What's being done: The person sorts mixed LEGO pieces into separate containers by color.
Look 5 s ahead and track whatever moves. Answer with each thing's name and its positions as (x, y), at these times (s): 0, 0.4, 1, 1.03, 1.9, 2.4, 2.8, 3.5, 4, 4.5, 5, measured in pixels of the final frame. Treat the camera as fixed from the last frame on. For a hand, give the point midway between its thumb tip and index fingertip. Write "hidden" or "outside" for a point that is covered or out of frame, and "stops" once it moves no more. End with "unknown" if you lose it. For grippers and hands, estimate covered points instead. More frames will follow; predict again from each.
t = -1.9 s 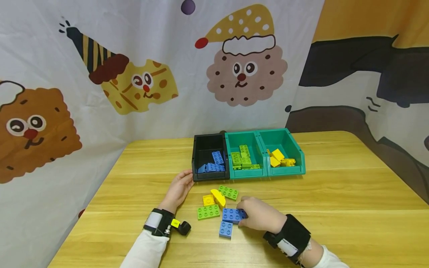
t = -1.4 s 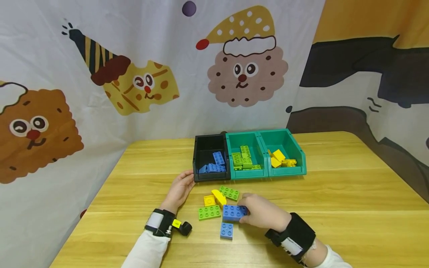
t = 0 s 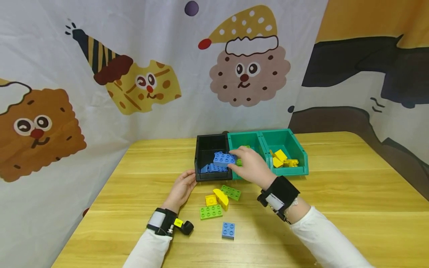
right hand: (230, 160) (225, 156) (222, 159) (222, 159) (217, 167) (216, 168) (223, 176) (249, 179) (311, 156) (306, 168) (306, 171)

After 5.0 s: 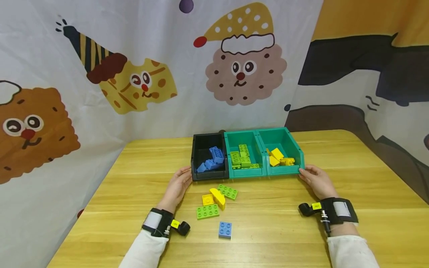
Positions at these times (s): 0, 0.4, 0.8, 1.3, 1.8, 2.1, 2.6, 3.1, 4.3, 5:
small square blue brick: (225, 230) (225, 230) (225, 230) (225, 230) (230, 237) (231, 237) (232, 237) (231, 222) (207, 159) (204, 156)
left hand: (192, 170) (192, 163) (234, 198) (241, 242) (237, 250) (237, 242) (238, 242) (239, 225) (210, 161) (212, 158)

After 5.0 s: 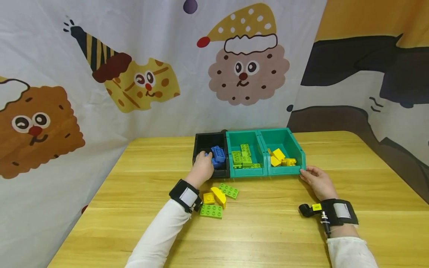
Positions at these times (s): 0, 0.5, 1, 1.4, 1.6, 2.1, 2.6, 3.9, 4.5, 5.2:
flat lime green plate: (211, 211) (213, 212) (213, 212) (213, 212) (213, 212) (213, 212) (213, 212) (215, 215) (214, 212) (222, 186)
left hand: (214, 158) (216, 155) (217, 152) (216, 155) (220, 164) (224, 186) (217, 205) (212, 216) (215, 211) (224, 187)

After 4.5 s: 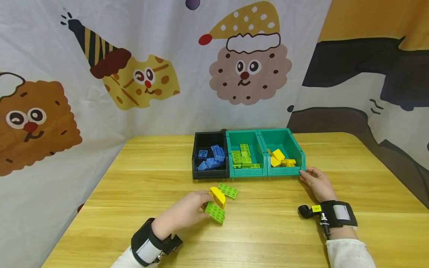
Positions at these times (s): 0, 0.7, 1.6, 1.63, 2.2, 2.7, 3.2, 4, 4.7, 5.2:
flat lime green plate: (214, 212) (222, 187) (236, 154) (236, 153) (237, 152) stops
left hand: (215, 211) (224, 187) (239, 152) (240, 152) (240, 150) (245, 164) (251, 164) (242, 179) (221, 186) (214, 195)

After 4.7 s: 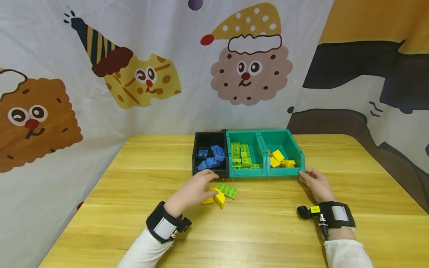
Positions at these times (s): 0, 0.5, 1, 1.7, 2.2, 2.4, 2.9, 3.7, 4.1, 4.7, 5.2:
small square yellow brick: (208, 200) (208, 200) (210, 197) (210, 196) (208, 192) (213, 191) (231, 168) (257, 155) (270, 157) (272, 159) (274, 160)
left hand: (221, 186) (214, 195) (213, 201) (211, 200) (210, 196) (217, 194) (235, 170) (263, 156) (274, 157) (282, 165) (275, 174)

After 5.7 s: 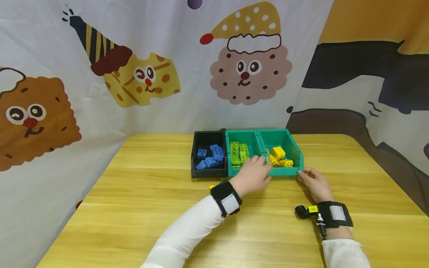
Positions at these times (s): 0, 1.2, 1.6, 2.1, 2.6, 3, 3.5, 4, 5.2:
curved yellow brick: (212, 188) (212, 188) (217, 194) (218, 195) (217, 195) (217, 196) (218, 194) (230, 184) (277, 158)
left hand: (274, 174) (224, 186) (225, 193) (222, 195) (220, 195) (220, 196) (220, 197) (236, 188) (283, 160)

